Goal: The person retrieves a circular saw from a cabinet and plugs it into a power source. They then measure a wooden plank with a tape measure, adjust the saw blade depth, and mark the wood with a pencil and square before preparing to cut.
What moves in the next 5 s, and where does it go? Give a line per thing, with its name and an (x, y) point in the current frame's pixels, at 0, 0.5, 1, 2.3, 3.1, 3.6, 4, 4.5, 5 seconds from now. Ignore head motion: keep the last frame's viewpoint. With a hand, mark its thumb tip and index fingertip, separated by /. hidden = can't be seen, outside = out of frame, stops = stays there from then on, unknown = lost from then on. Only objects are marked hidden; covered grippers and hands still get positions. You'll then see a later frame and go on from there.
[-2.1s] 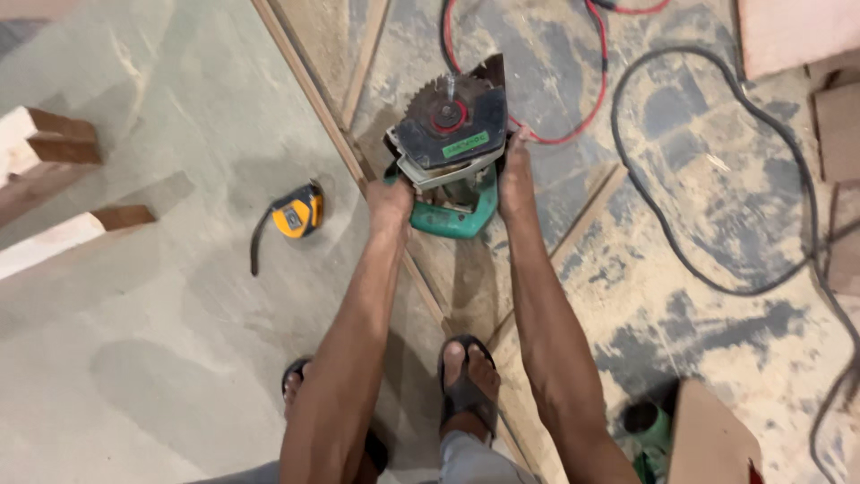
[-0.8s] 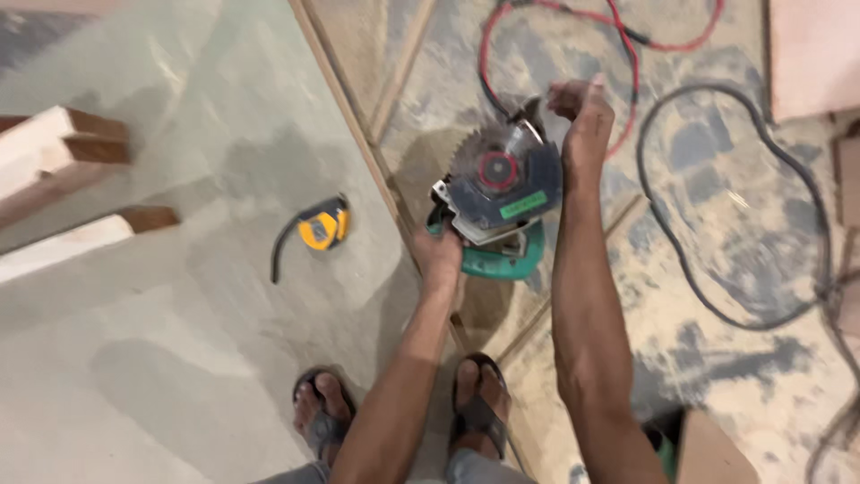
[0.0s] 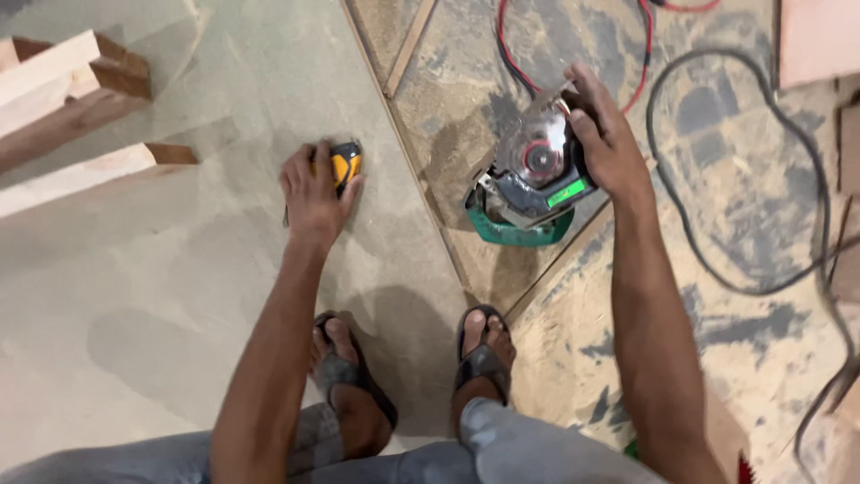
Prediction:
yellow and black tape measure: (339, 165) (454, 129) (410, 85) (469, 91) (474, 93) stops
left hand: (359, 177)/(321, 137) (460, 130)/(467, 106) (428, 95)/(428, 78) (455, 74)/(467, 71) (464, 77)/(473, 72) stops
right hand: (572, 116)/(574, 69) (568, 98)/(582, 52) (577, 84)/(580, 63) (582, 135)/(576, 71) (585, 134)/(578, 77) (589, 128)/(582, 86) (589, 128)/(592, 90) (584, 130)/(578, 101) (585, 127)/(579, 89)

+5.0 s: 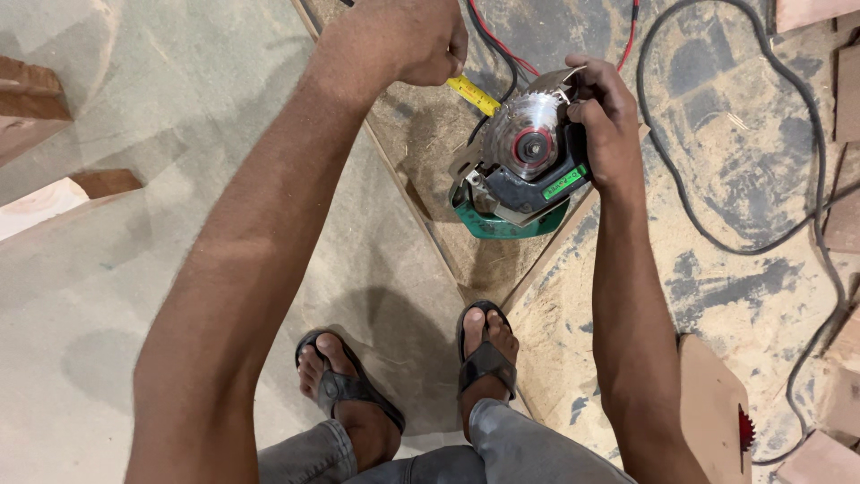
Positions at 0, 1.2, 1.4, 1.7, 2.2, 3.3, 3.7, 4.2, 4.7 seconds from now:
right hand: (579, 111)/(569, 67) (581, 111)/(576, 68) (581, 112)/(576, 64) (581, 113)/(577, 64) (580, 112)/(577, 58) (586, 117)/(591, 98) (552, 139)/(592, 94) (558, 137)/(583, 115) (554, 135)/(583, 105)

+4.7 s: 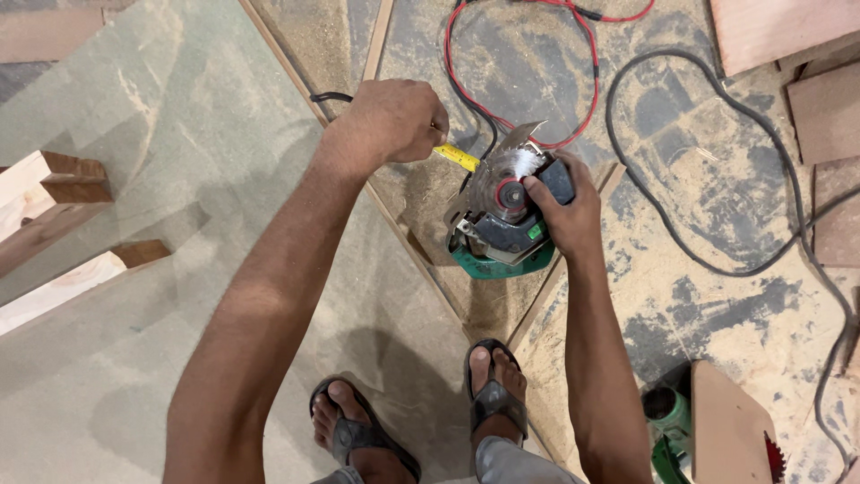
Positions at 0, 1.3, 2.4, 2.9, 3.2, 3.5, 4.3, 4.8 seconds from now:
yellow and black tape measure: (441, 148) (441, 146) (455, 136) stops
left hand: (431, 139)/(437, 139) (427, 135)/(424, 134) (441, 113)/(446, 114) (438, 127)/(442, 123) (441, 130)/(444, 124) (443, 130)/(441, 125) (439, 124)/(442, 123) (440, 124)/(444, 124)
right hand: (530, 183)/(554, 156) (547, 159)/(560, 166) (545, 156)/(551, 168) (540, 159)/(537, 153) (541, 162)/(561, 112) (542, 164)/(543, 111) (541, 165)/(539, 112) (546, 166)/(541, 117)

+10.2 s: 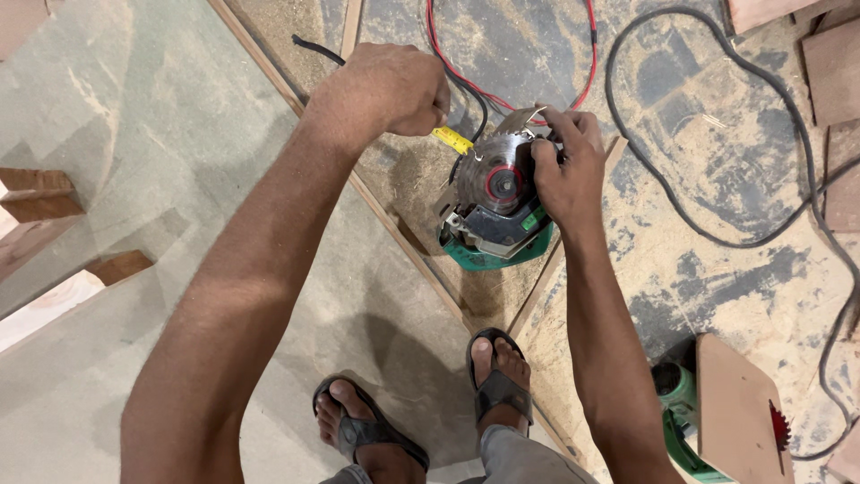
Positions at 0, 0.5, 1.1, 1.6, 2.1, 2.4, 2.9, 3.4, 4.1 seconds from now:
yellow and black tape measure: (441, 132) (441, 132) (442, 131) (442, 133) (441, 134) (437, 134) (275, 175) (258, 239) (258, 239)
left hand: (431, 118)/(434, 111) (432, 117)/(435, 111) (432, 116)/(437, 111) (432, 120)/(439, 115) (426, 118)/(436, 113) (427, 128)/(435, 120) (297, 176)/(262, 144) (464, 229)/(438, 213) (449, 200)/(450, 198)
right hand: (544, 143)/(545, 110) (547, 144)/(543, 108) (544, 147)/(539, 106) (541, 141)/(546, 108) (541, 131)/(553, 122) (521, 184)/(548, 143) (527, 187)/(537, 149) (529, 190)/(541, 147) (535, 200)/(550, 159)

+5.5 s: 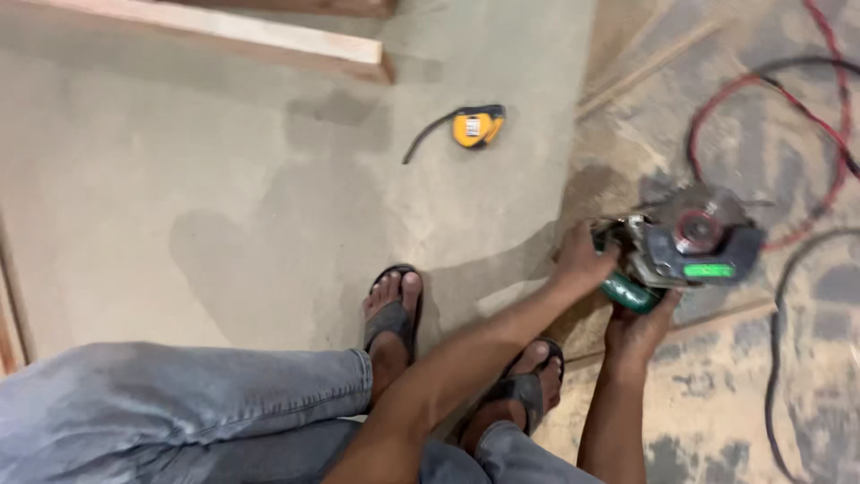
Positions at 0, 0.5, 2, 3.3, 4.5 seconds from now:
green circular saw: (679, 249) (746, 229) hidden (480, 346) (480, 346)
yellow and black tape measure: (477, 126) (437, 131) (231, 227) stops
long pale wooden plank: (222, 32) (222, 32) outside outside (29, 215)
left hand: (613, 236)/(595, 215) (443, 160)/(438, 119) (355, 174)/(320, 154) (4, 207)/(78, 145) (167, 185)/(213, 145)
right hand: (691, 295)/(673, 269) (791, 268)/(773, 260) (406, 144)/(410, 118) (40, 357)/outside (309, 256)/(237, 217)

